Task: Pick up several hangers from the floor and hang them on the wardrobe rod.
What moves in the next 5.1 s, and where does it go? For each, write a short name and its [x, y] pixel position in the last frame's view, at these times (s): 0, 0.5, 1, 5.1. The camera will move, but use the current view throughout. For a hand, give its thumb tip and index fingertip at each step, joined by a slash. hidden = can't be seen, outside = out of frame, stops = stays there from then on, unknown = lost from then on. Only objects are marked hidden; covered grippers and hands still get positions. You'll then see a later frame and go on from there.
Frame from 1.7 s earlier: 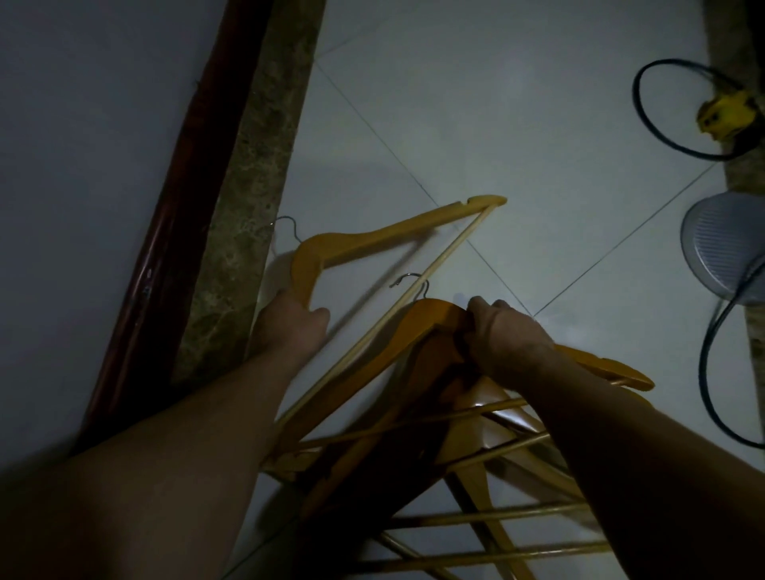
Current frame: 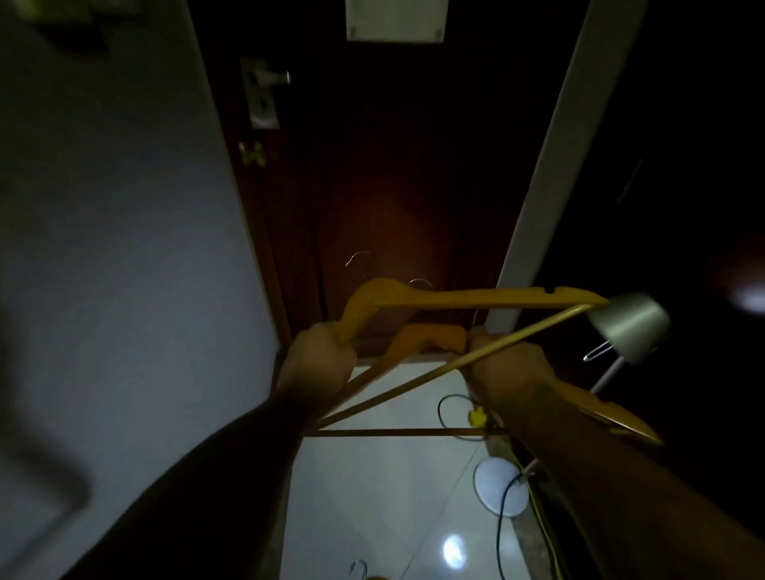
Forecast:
light wooden hanger: [406, 317] outside hidden hidden
orange-brown wooden hanger: [442, 353] [678, 55] hidden hidden
left hand: [350, 343]/[352, 357] [457, 3]/[451, 27] unknown
right hand: [461, 353]/[475, 336] [742, 47]/[763, 38] unknown

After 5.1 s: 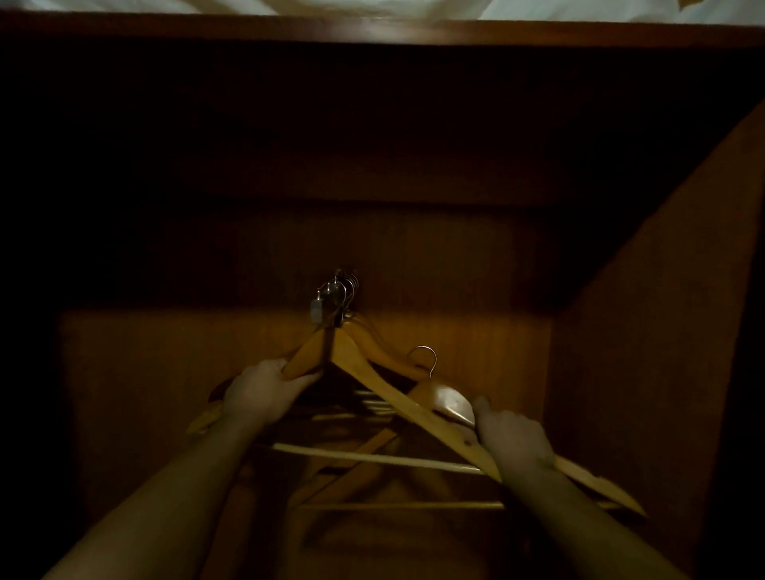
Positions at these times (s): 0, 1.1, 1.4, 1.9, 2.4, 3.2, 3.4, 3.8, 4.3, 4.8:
light wooden hanger: [347, 377] [335, 364] [335, 365] [338, 364] [341, 352] [333, 367] [336, 364] [333, 360] stops
orange-brown wooden hanger: [440, 419] [394, 367] [396, 365] [388, 353] [399, 330] [365, 342] stops
left hand: [317, 370]/[299, 386] [287, 381]/[291, 376] [288, 387]/[290, 386] [294, 402]/[301, 378] [285, 386]/[300, 347] [284, 395]/[293, 345] [280, 395]/[295, 345] [274, 392]/[294, 348] [276, 393]/[290, 356] [280, 398]/[266, 346]
right hand: [462, 418]/[473, 402] [397, 363]/[420, 351] [405, 362]/[427, 356] [411, 355]/[409, 362] [424, 328]/[419, 333] [375, 346]/[378, 350] [378, 345]/[386, 350] [355, 373]/[379, 343] [364, 374]/[388, 356] [368, 396]/[396, 371]

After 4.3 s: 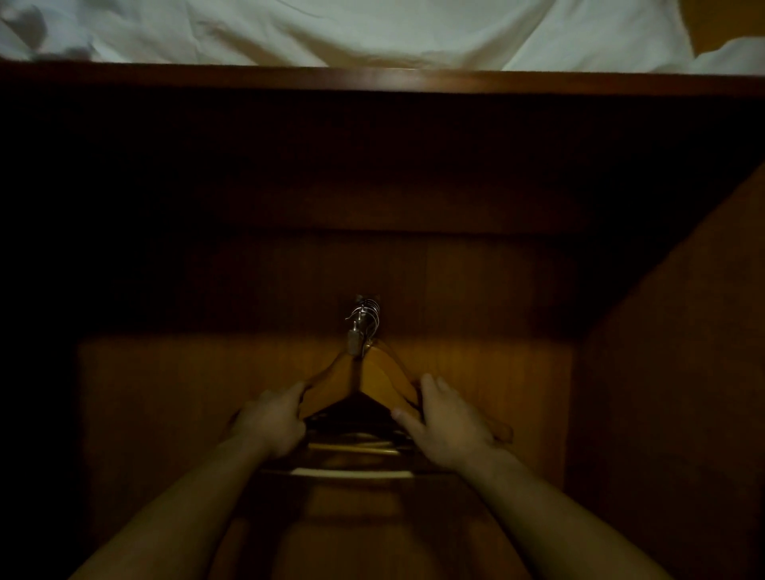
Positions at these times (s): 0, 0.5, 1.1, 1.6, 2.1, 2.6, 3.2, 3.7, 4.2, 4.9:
light wooden hanger: [360, 389] [358, 393] [382, 426] [382, 426] hidden hidden hidden hidden hidden hidden
left hand: [301, 423]/[313, 384] [308, 429]/[292, 375] [244, 504]/[196, 405] unknown
right hand: [392, 404]/[414, 384] [400, 427]/[425, 401] [313, 490]/[342, 436] unknown

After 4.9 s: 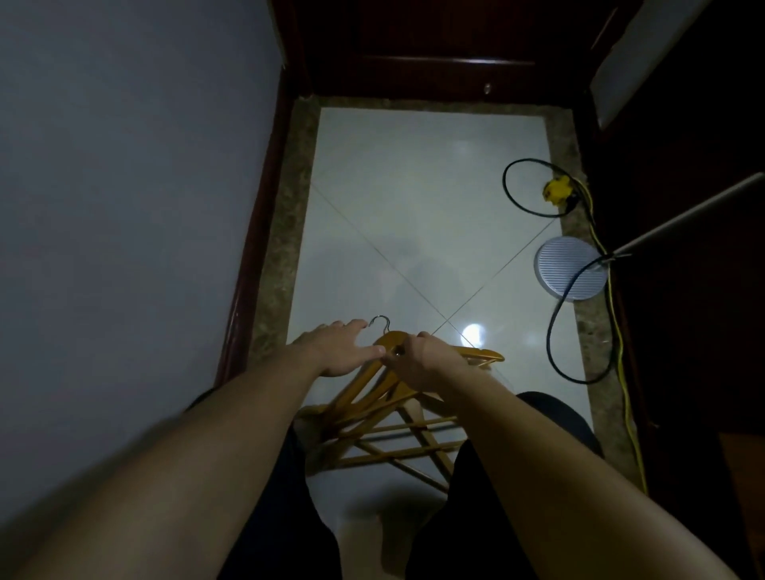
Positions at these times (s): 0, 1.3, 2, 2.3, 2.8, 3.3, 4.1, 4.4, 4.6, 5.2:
pair of wooden hangers: [388, 365] [402, 364] [407, 376] [409, 373] [405, 338] [447, 228] hidden hidden hidden hidden
left hand: [387, 347]/[365, 319] [386, 383]/[370, 357] [393, 383]/[378, 367] [393, 385]/[385, 367] [386, 344]/[377, 330] [411, 237]/[398, 215] unknown
right hand: [382, 347]/[400, 365] [428, 366]/[440, 354] [432, 378]/[440, 364] [437, 383]/[439, 370] [433, 352]/[436, 349] [496, 254]/[502, 247] unknown

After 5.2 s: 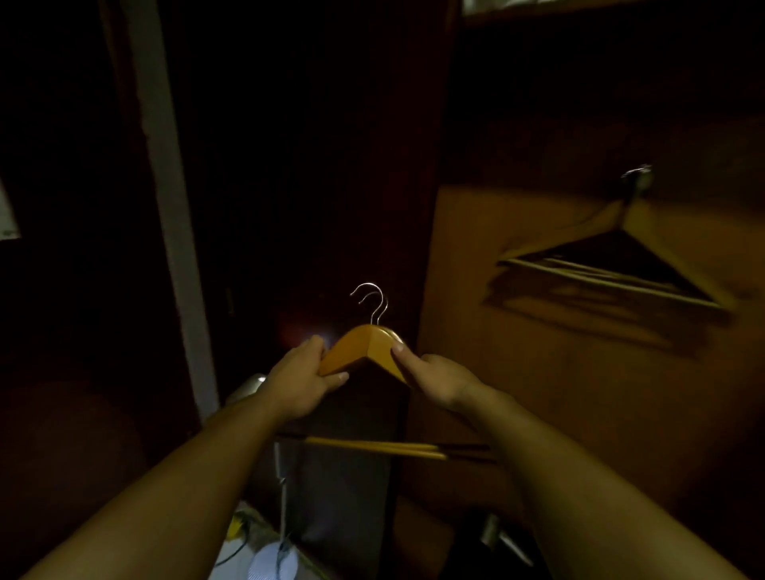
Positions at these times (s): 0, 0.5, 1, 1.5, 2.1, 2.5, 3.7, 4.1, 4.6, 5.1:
pair of wooden hangers: [368, 361] [571, 321] [694, 262] [674, 232] [646, 236] [642, 239] [631, 230] [631, 225] [653, 230] [662, 244]
left hand: [347, 375]/[329, 364] [515, 332]/[510, 319] [626, 278]/[629, 259] [623, 253]/[625, 234] [606, 255]/[606, 241] [610, 254]/[606, 238] [596, 241]/[590, 228] [578, 243]/[571, 221] [572, 265]/[555, 242] [488, 331]/[456, 304]
right hand: [395, 340]/[407, 374] [592, 313]/[605, 332] [721, 241]/[723, 272] [700, 203]/[713, 234] [658, 221]/[673, 241] [666, 223]/[669, 243] [641, 220]/[647, 230] [640, 228]/[663, 225] [634, 268]/[644, 272] [535, 327]/[546, 327]

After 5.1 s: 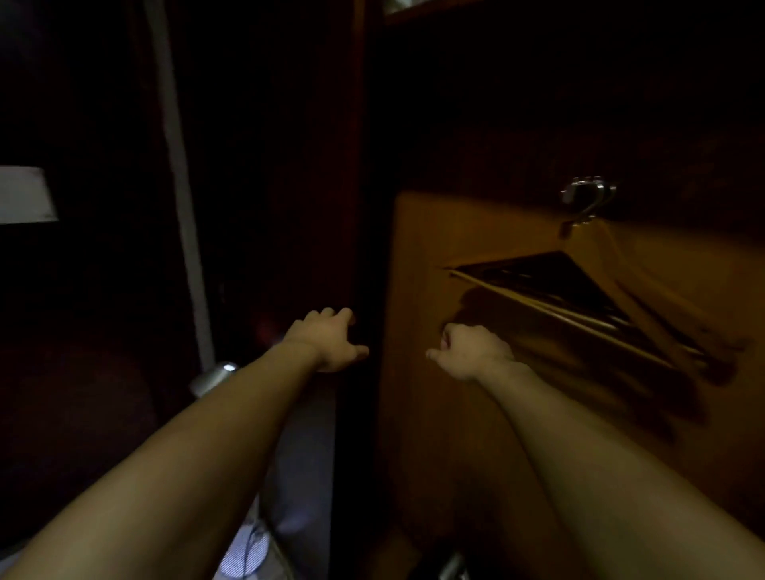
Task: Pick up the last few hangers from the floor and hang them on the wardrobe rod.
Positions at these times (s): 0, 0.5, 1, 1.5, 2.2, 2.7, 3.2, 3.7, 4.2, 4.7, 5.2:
left hand: [369, 346]/[352, 314] [125, 380]/[110, 345] outside outside outside outside outside outside outside outside outside
right hand: [425, 348]/[444, 351] [185, 376]/[221, 359] outside/[10, 449] outside/[17, 527] outside outside outside outside outside outside outside

